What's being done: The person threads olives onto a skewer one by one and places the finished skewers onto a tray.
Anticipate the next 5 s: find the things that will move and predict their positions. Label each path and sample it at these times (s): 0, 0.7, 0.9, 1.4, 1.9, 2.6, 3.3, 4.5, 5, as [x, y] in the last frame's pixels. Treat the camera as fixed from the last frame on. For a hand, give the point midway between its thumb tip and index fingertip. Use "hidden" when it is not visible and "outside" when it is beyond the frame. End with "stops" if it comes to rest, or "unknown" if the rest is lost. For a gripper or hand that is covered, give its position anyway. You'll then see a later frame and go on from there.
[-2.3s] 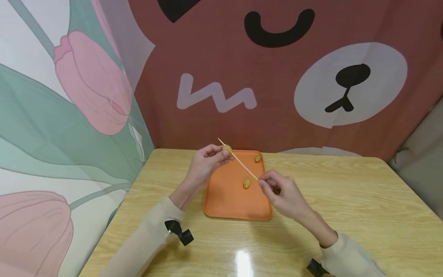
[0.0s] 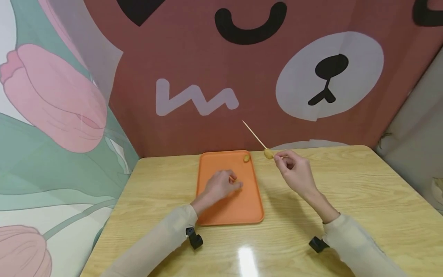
thin wooden skewer: [262, 144] [258, 145] [256, 146] [247, 153] [239, 161] [235, 166] stops
green olive: [269, 154] [265, 155] [264, 156] [256, 163] [250, 170] [246, 175] stops
green olive: hidden [232, 172] [226, 163] [211, 156] [205, 148] [203, 145] [204, 146] [212, 150] [214, 151]
left hand: [242, 182] [236, 172] [229, 162] [213, 154] [205, 145] [203, 143] [203, 144] [212, 149] [215, 150]
right hand: [277, 159] [274, 160] [273, 161] [266, 168] [260, 176] [256, 180] [255, 181] [252, 184] [252, 184]

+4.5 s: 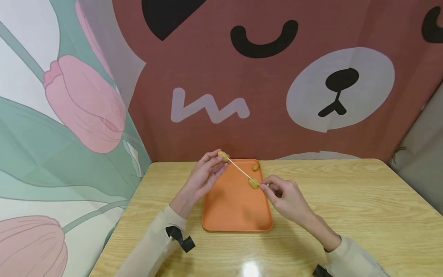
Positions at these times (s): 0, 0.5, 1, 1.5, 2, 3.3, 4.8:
thin wooden skewer: [244, 173] [244, 172] [244, 171] [244, 171] [244, 170] [281, 150] [275, 155]
green olive: [254, 183] [254, 182] [253, 183] [254, 183] [254, 182] [289, 163] [286, 167]
green olive: [223, 155] [225, 156] [231, 162] [240, 170] [244, 171] [279, 152] [274, 156]
left hand: [223, 154] [226, 155] [230, 161] [240, 169] [243, 170] [260, 162] [255, 163]
right hand: [261, 189] [261, 189] [261, 189] [262, 189] [262, 188] [299, 170] [295, 175]

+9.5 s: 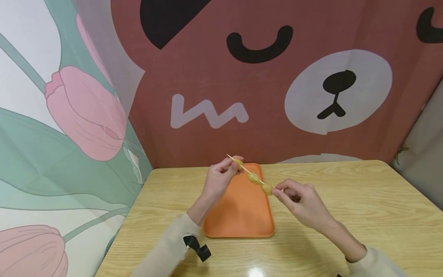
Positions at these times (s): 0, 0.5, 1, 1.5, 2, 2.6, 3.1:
thin wooden skewer: [253, 175] [253, 175] [249, 172] [249, 173] [250, 174] [251, 172] [247, 167]
green olive: [267, 189] [266, 189] [258, 183] [258, 184] [259, 184] [260, 182] [253, 178]
green olive: [254, 178] [253, 178] [247, 172] [245, 174] [247, 174] [249, 174] [243, 167]
green olive: [239, 164] [241, 166] [236, 160] [234, 161] [236, 163] [238, 163] [234, 155]
left hand: [243, 164] [246, 165] [238, 157] [236, 156] [238, 158] [238, 157] [230, 150]

